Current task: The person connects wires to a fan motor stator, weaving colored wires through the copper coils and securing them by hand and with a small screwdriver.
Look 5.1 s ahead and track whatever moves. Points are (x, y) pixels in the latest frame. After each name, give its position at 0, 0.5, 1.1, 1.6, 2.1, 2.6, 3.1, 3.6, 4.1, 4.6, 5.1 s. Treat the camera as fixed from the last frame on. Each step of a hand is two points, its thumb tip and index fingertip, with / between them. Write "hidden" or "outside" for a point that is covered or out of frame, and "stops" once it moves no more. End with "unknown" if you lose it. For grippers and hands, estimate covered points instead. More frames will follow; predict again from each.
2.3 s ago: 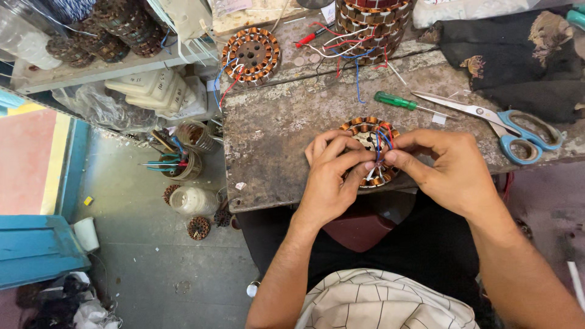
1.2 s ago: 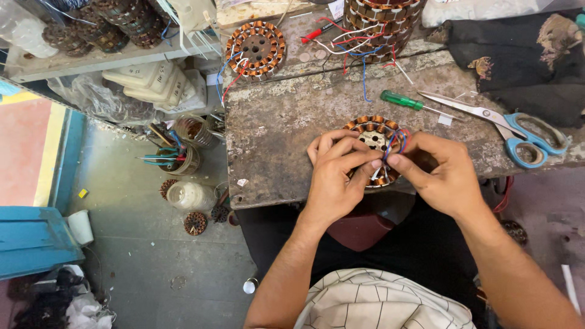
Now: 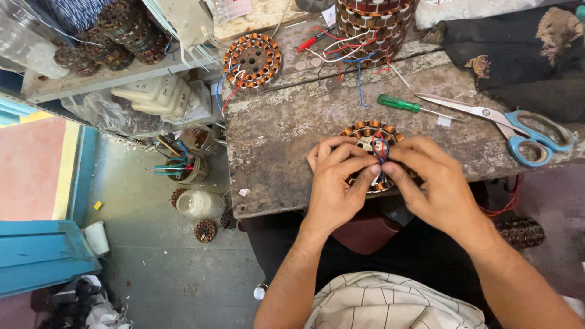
right hand: (388, 167)/(389, 154) (390, 176)/(385, 156) (397, 188)/(411, 158) (418, 229)/(413, 200) (405, 194)/(409, 178) (396, 195)/(404, 179) (399, 195)/(414, 174) (413, 201)/(404, 194) (400, 208)/(408, 197) (407, 208)/(415, 203) (407, 215)/(419, 207)

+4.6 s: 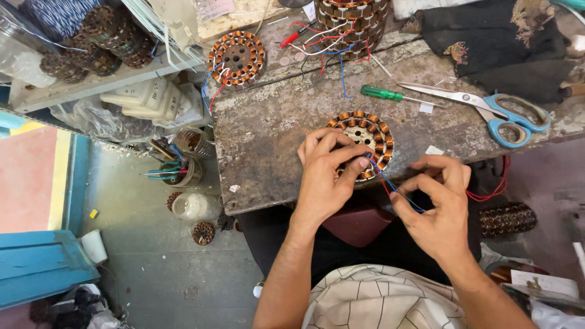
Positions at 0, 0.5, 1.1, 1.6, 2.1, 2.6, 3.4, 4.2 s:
left hand: (368, 164)/(368, 151) (368, 164)/(367, 150) (366, 162)/(368, 150) (367, 150)/(353, 146) (355, 157)/(353, 145) (342, 161)/(354, 145) (353, 158)/(362, 148) (349, 150)/(357, 130)
right hand: (394, 197)/(402, 192) (394, 203)/(405, 195) (408, 221)/(418, 216) (358, 129)/(346, 105) (355, 195)/(364, 163) (355, 180)/(356, 157) (364, 159)/(363, 156) (360, 170)/(367, 155)

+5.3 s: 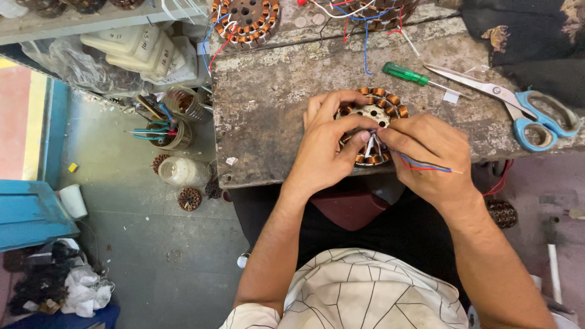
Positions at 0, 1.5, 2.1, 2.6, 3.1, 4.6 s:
left hand: (366, 139)/(374, 128) (355, 129)/(365, 108) (394, 99)/(385, 89) (411, 176)/(424, 162) (414, 185)/(425, 171) (401, 166)/(404, 158)
right hand: (386, 141)/(381, 132) (365, 164)/(375, 134) (374, 166)/(379, 136) (426, 179)/(448, 173) (426, 181)/(440, 180) (442, 173)/(456, 181)

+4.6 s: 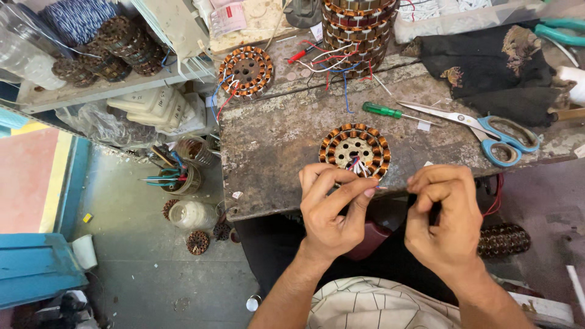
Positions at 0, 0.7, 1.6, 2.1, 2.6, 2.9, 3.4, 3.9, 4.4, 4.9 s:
round copper-coil stator with lead wires: (355, 156) (355, 158) (355, 156) (353, 159) (355, 160) (353, 162) (347, 159) (377, 16) outside outside
left hand: (375, 187)/(375, 179) (373, 201)/(368, 191) (337, 175)/(324, 161) (371, 192)/(369, 181) (319, 156)/(316, 151) (306, 152)/(298, 134) (285, 164)/(284, 123) (291, 155)/(298, 142) (297, 155)/(303, 149) (291, 127)/(272, 106)
right hand: (413, 191)/(422, 197) (383, 200)/(382, 188) (391, 187)/(398, 184) (386, 196)/(389, 192) (419, 183)/(414, 188) (366, 206)/(379, 174) (336, 198)/(348, 115) (349, 76)/outside outside (403, 32)/outside

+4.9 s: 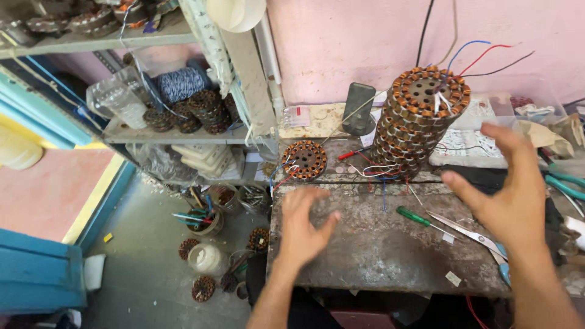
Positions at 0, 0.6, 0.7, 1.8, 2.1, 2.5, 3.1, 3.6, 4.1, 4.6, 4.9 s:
round copper-coil stator with lead wires: (303, 160) (312, 165) (320, 176) (368, 252) (365, 254) (390, 272) (400, 289) (393, 300) (393, 296) (395, 300) (393, 290)
left hand: (337, 215)/(325, 195) (324, 188)/(312, 132) (332, 203)/(314, 139) (322, 302)/(321, 244) (323, 318)/(306, 270) outside/(390, 321) outside/(422, 318) (397, 308)/(389, 275) (394, 311)/(388, 281) (391, 301)/(382, 281) (378, 302)/(389, 293)
right hand: (447, 176)/(488, 137) (433, 283)/(437, 266) (454, 277)/(460, 263) (397, 296)/(413, 267) (359, 294)/(371, 239) (406, 304)/(394, 257) outside (420, 299)/(428, 291) (409, 276)/(417, 271) (400, 269)/(406, 266) (376, 273)/(381, 267)

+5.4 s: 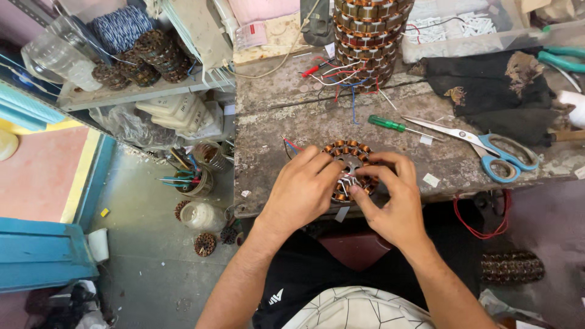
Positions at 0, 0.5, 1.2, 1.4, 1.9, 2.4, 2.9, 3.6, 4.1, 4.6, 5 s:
left hand: (332, 181)/(341, 167) (335, 176)/(337, 167) (345, 181)/(346, 173) (340, 181)/(347, 171) (344, 184)/(347, 174) (344, 181)/(341, 173) (342, 183)/(348, 173) (344, 183)/(348, 175) (347, 181)/(343, 175) stops

